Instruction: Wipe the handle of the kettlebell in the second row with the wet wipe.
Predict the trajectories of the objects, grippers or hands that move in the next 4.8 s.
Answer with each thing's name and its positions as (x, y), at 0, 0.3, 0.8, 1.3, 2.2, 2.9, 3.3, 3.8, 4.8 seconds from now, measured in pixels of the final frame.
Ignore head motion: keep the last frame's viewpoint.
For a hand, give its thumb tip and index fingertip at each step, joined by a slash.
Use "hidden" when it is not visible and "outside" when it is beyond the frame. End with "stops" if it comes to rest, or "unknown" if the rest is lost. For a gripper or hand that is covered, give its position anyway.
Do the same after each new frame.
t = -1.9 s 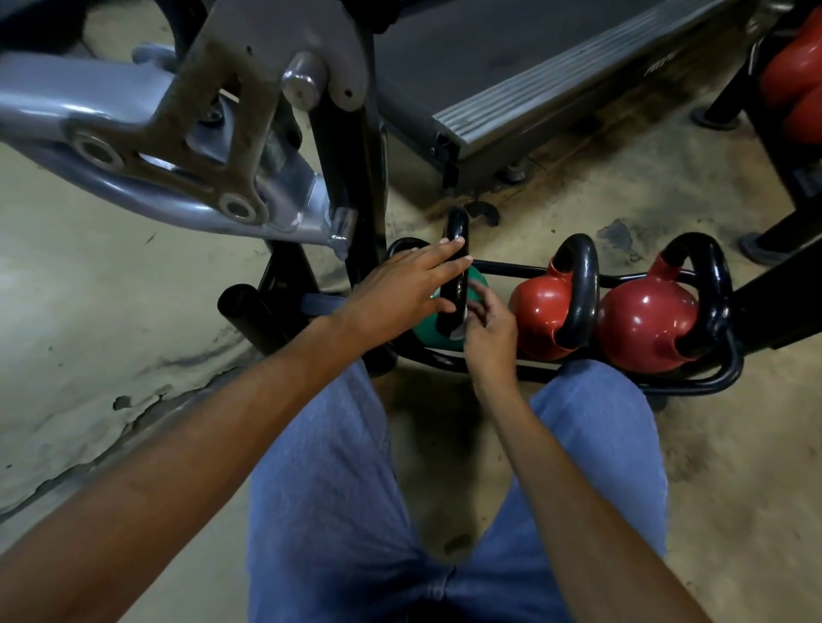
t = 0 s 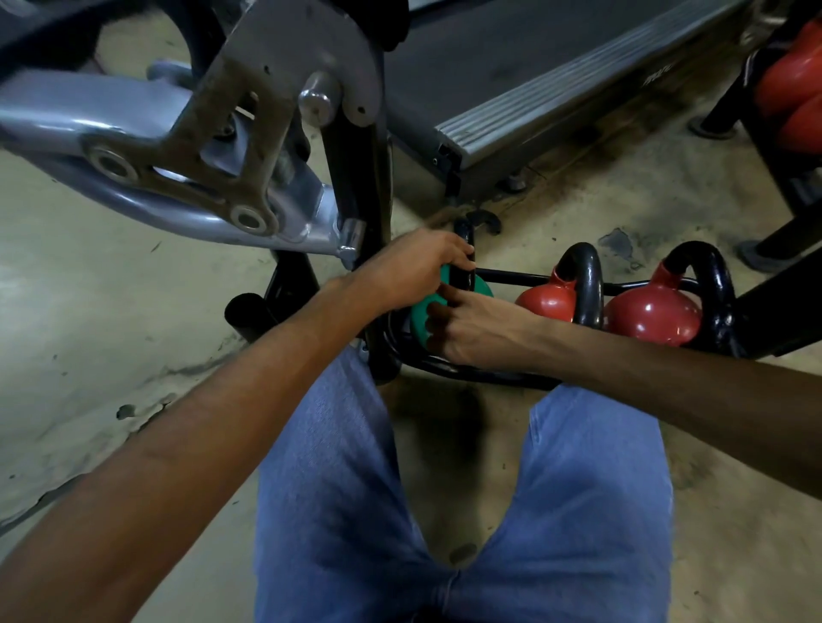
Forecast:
white wet wipe: hidden (418, 329) (456, 339) (475, 298) (462, 226) (485, 270) (608, 219) hidden hidden
left hand: (431, 262)/(471, 256) (432, 260)/(473, 256) (428, 266)/(471, 260) (433, 372)/(468, 324) (447, 341)/(471, 291) (457, 341)/(475, 292) (604, 342)/(612, 280) (596, 327)/(620, 275) (602, 333)/(627, 277)
right hand: (455, 331)/(438, 327) (454, 340)/(437, 335) (472, 338)/(460, 333) (479, 287)/(460, 290) (462, 229)/(462, 248) (486, 256)/(477, 263) (615, 213)/(613, 235) (565, 267)/(567, 271) (563, 261)/(561, 271)

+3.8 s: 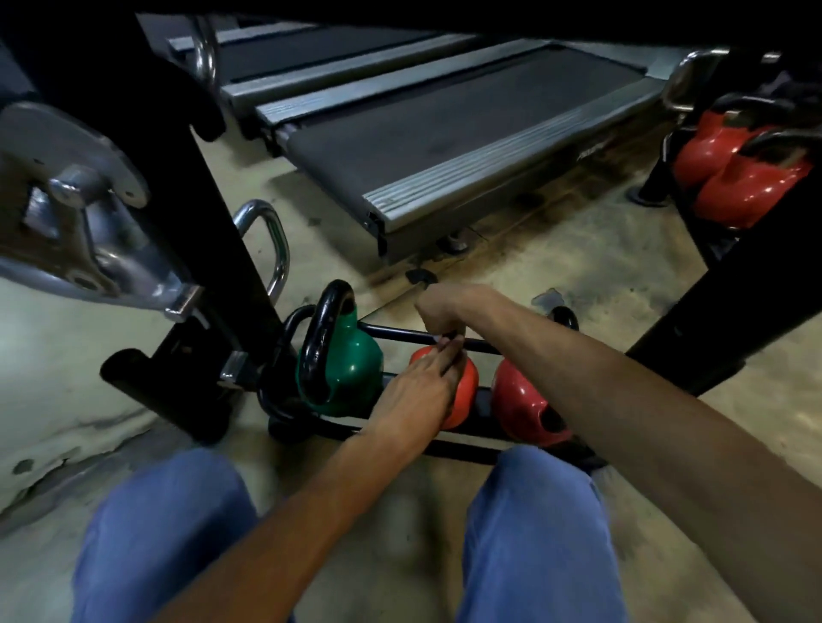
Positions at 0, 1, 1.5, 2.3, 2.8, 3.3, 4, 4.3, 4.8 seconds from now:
white wet wipe: hidden hidden (469, 333) (469, 319) (446, 306) (430, 320) (461, 366) (461, 339) (452, 333)
left hand: (447, 389)/(467, 338) (450, 396)/(472, 340) (436, 397)/(468, 338) (428, 415)/(453, 359) (429, 413)/(452, 364) (427, 416)/(451, 371) (424, 439)/(445, 393) (420, 449)/(445, 401) (423, 460)/(445, 408)
right hand: (440, 328)/(442, 331) (437, 323)/(438, 332) (469, 324)/(454, 332) (469, 330)/(458, 329) (444, 314)/(439, 315) (434, 321)/(444, 332) (464, 354)/(443, 356) (458, 361)/(452, 342) (425, 362)/(445, 369)

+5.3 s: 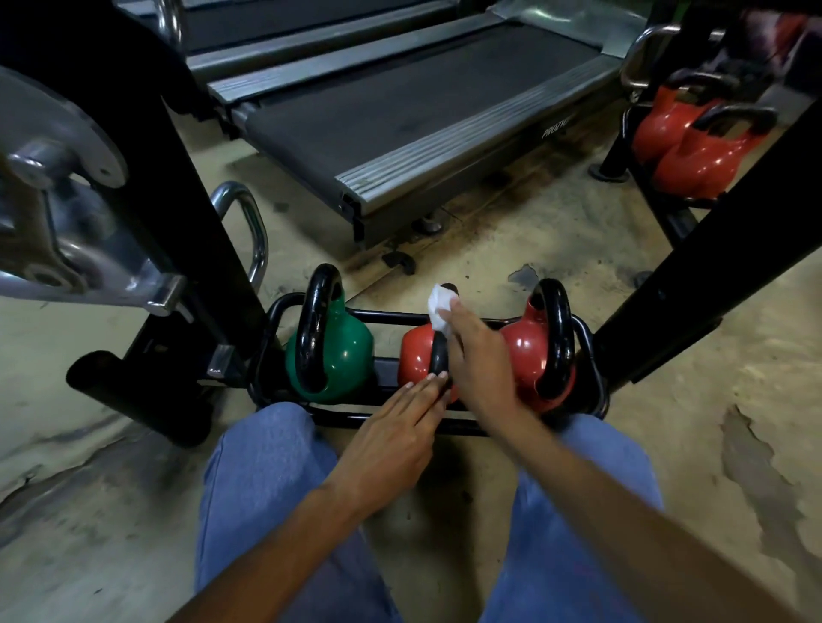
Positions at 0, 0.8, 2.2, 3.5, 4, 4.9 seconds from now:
white wet wipe: (441, 306) (457, 330) hidden hidden (446, 396) (456, 362)
left hand: (426, 438)/(448, 386) (431, 408)/(449, 366) (450, 323)/(462, 301) (443, 364)/(464, 311) (441, 364)/(462, 312) (418, 448)/(447, 400)
right hand: (447, 335)/(438, 312) (467, 334)/(450, 338) (429, 398)/(416, 391) (454, 374)/(433, 361) (455, 389)/(448, 368) (456, 371)/(453, 354)

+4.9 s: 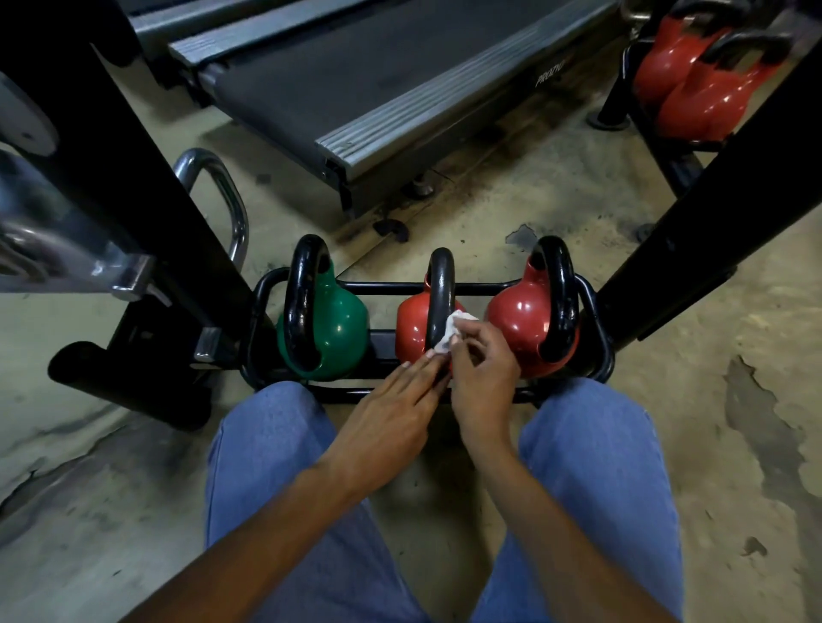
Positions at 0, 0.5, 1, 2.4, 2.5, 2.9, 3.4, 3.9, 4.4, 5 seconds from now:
white wet wipe: (453, 330) (422, 338) (423, 304) (442, 276) (438, 264) (444, 272) (452, 281) (460, 291) (456, 325) (434, 339)
left hand: (419, 421)/(447, 370) (427, 422)/(444, 369) (422, 400)/(444, 342) (437, 354)/(456, 292) (436, 344)/(456, 284) (444, 353)/(462, 285) (446, 354)/(458, 282) (455, 341)/(460, 281) (424, 324)/(451, 288) (432, 273)/(460, 275)
right hand: (454, 340)/(451, 322) (422, 325)/(428, 323) (459, 295)/(436, 300) (447, 278)/(448, 266) (441, 260)/(445, 255) (421, 269)/(419, 265) (449, 240)/(451, 247) (457, 294)/(436, 294) (458, 331)/(447, 328) (450, 371)/(428, 352)

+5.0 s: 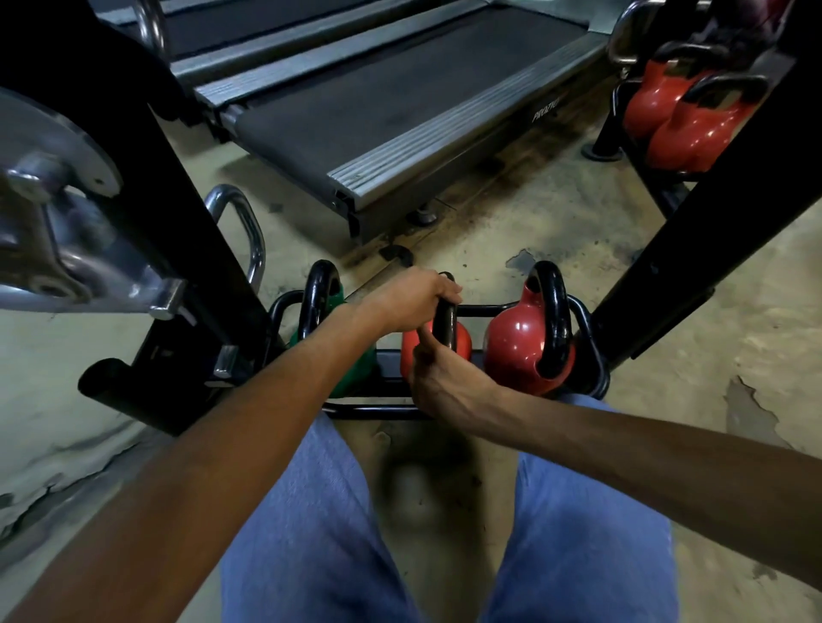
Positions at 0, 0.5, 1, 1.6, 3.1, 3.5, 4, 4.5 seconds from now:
white wet wipe: (436, 356) (421, 366) (456, 372) (419, 360) (417, 288) (470, 288) (550, 314) (581, 287)
left hand: (435, 295)/(461, 297) (438, 309)/(460, 299) (442, 324)/(461, 294) (447, 335)/(461, 293) (435, 359)/(458, 319) (452, 318)/(455, 292) (524, 301)/(530, 297) (561, 298)/(566, 280)
right hand: (452, 387)/(431, 369) (446, 389)/(431, 374) (464, 375)/(456, 364) (453, 352)/(433, 350) (434, 294)/(426, 303) (471, 274)/(467, 266) (586, 290)/(565, 292) (586, 276)/(580, 269)

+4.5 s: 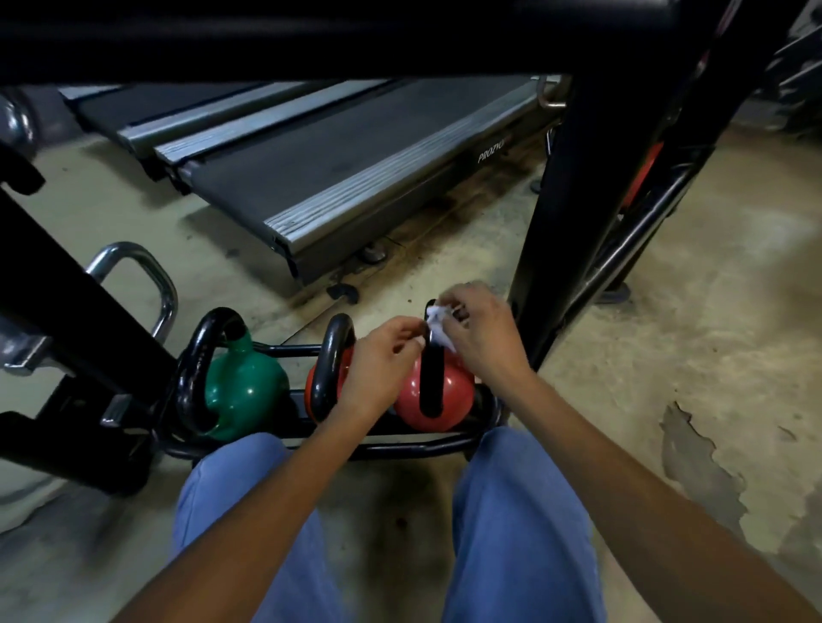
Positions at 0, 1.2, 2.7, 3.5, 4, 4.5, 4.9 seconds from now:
white wet wipe: (441, 326) hidden (415, 304) (411, 345) (410, 316) (425, 296) (414, 324)
left hand: (418, 338)/(426, 320) (437, 384)/(447, 313) (422, 400)/(432, 339) (419, 401)/(432, 344) (419, 419)/(430, 361) (419, 425)/(433, 371) (419, 443)/(436, 389)
right hand: (444, 315)/(440, 309) (428, 293)/(424, 290) (418, 309)/(417, 317) (446, 343)/(430, 343) (441, 323)/(417, 321) (439, 303)/(424, 299) (435, 332)/(419, 326)

